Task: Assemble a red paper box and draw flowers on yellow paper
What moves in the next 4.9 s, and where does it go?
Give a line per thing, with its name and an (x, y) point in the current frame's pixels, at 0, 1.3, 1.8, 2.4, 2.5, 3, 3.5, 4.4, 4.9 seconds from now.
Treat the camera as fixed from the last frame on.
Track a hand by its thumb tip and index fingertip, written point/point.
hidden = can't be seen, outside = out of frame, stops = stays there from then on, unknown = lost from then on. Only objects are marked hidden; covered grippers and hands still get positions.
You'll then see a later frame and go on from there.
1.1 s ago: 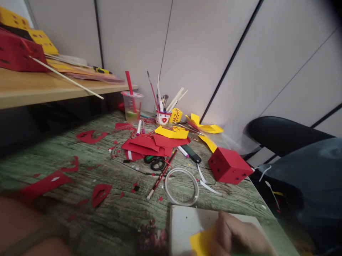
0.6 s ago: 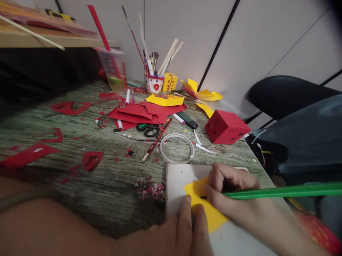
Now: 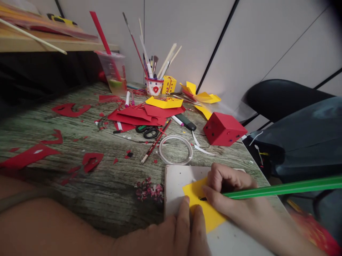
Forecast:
green marker pen: (278, 190) (257, 193) (259, 189) (255, 192) (256, 190) (256, 191) (261, 186) (255, 193) (255, 194)
left hand: (188, 233)/(196, 221) (193, 240)/(201, 223) (195, 231)/(200, 216) (192, 234)/(200, 218) (189, 233)/(199, 219) (190, 232)/(200, 219) (193, 227)/(199, 216) (193, 234)/(200, 219) (195, 234)/(200, 219)

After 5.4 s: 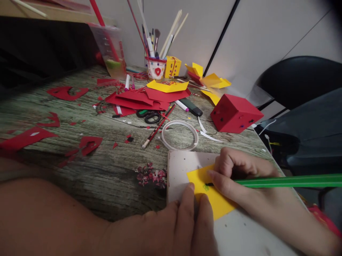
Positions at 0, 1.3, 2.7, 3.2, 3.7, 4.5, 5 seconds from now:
green marker pen: (279, 183) (326, 171) (281, 170) (280, 170) (291, 163) (325, 183) (325, 162)
yellow paper square with flower cutout: (211, 193) (204, 181) (204, 186) (204, 185) (204, 185) (204, 190) (223, 192)
left hand: (200, 221)/(204, 206) (193, 163)/(220, 160) (192, 169)/(199, 171) (195, 168)/(198, 171) (196, 167)/(193, 172) (182, 162)/(217, 162) (199, 200)/(205, 191)
right hand: (212, 172)/(235, 185) (225, 181)/(250, 181) (213, 165)/(233, 173) (214, 165)/(232, 171) (219, 158)/(245, 166) (234, 229)/(266, 221) (225, 162)/(248, 166)

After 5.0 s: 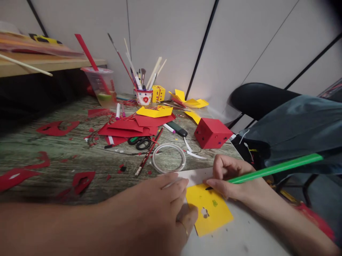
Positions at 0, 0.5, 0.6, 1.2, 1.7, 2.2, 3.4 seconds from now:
green marker pen: (266, 172) (266, 182) (265, 183) (258, 185) (260, 186) (259, 195) (251, 194)
left hand: (188, 220)/(194, 210) (188, 221)/(196, 219) (188, 222)/(196, 218) (182, 228)/(191, 220) (189, 234)/(194, 220) (186, 224)/(197, 217) (184, 226)/(197, 216)
right hand: (207, 179)/(223, 181) (207, 184)/(224, 192) (207, 185)/(225, 192) (206, 186)/(222, 193) (209, 187)/(226, 192) (208, 190)/(225, 196) (208, 192)/(224, 199)

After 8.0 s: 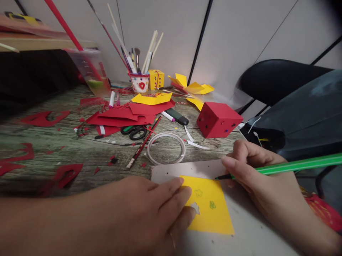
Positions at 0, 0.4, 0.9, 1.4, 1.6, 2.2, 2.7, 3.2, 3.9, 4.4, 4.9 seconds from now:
green marker pen: (283, 168) (290, 167) (264, 146) (265, 141) (273, 146) (315, 145) (292, 153) (254, 150) (275, 148) (288, 188) (264, 170)
yellow paper square with flower cutout: (205, 205) (205, 199) (206, 200) (206, 201) (205, 197) (205, 196) (208, 184) (196, 196) (193, 199) (192, 203) (186, 207)
left hand: (168, 225)/(194, 213) (180, 222)/(194, 209) (188, 235)/(190, 208) (182, 224)/(194, 215) (183, 225)/(193, 214) (190, 228)/(186, 183) (185, 167)/(166, 191) (179, 179)/(178, 176) (182, 214)/(192, 190) (180, 219)/(184, 189) (176, 215)/(186, 193)
right hand: (221, 156)/(247, 177) (227, 149)/(229, 150) (268, 149)/(295, 111) (225, 155)/(238, 179) (224, 158)/(231, 174) (248, 137)/(236, 139) (265, 134)/(261, 107) (265, 137)/(274, 111) (236, 171)/(236, 178) (221, 182)/(233, 192) (200, 169)/(216, 176)

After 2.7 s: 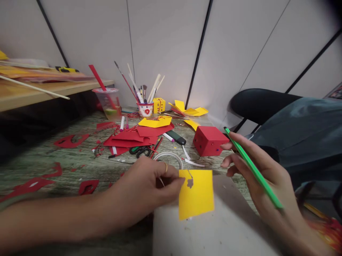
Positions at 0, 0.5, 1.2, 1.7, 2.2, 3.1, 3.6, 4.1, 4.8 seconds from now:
green marker pen: (253, 169) (227, 166) (237, 165) (243, 192) (234, 181) (239, 189) (234, 181) (231, 184) (232, 186)
yellow paper square with flower cutout: (196, 193) (189, 205) (188, 210) (187, 212) (181, 215) (189, 212) stops
left hand: (179, 180)/(166, 199) (176, 190)/(176, 189) (178, 222)/(187, 202) (177, 227)/(181, 201) (173, 222)/(182, 203) (183, 245)/(180, 199) (185, 244)/(182, 198) (186, 244)/(178, 204) (185, 244)/(183, 199)
right hand: (234, 154)/(231, 135) (232, 157)/(236, 139) (216, 182)/(216, 188) (204, 190)/(215, 200) (192, 183)/(204, 188) (199, 190)/(209, 196) (197, 189)/(208, 192) stops

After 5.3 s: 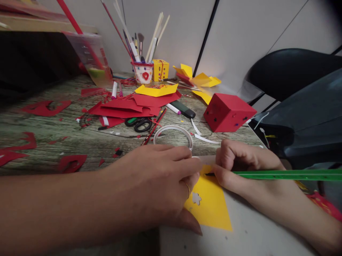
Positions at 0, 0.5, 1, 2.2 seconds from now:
green marker pen: (278, 175) (282, 157) (286, 166) (286, 189)
yellow paper square with flower cutout: (207, 199) (208, 199) (220, 205) (223, 205)
left hand: (202, 230)/(190, 181) (200, 229)/(194, 180) (209, 229)/(191, 204) (189, 212)/(205, 206)
right hand: (216, 168)/(235, 177) (217, 152)/(239, 164) (216, 169)/(236, 171) (219, 172)/(242, 189)

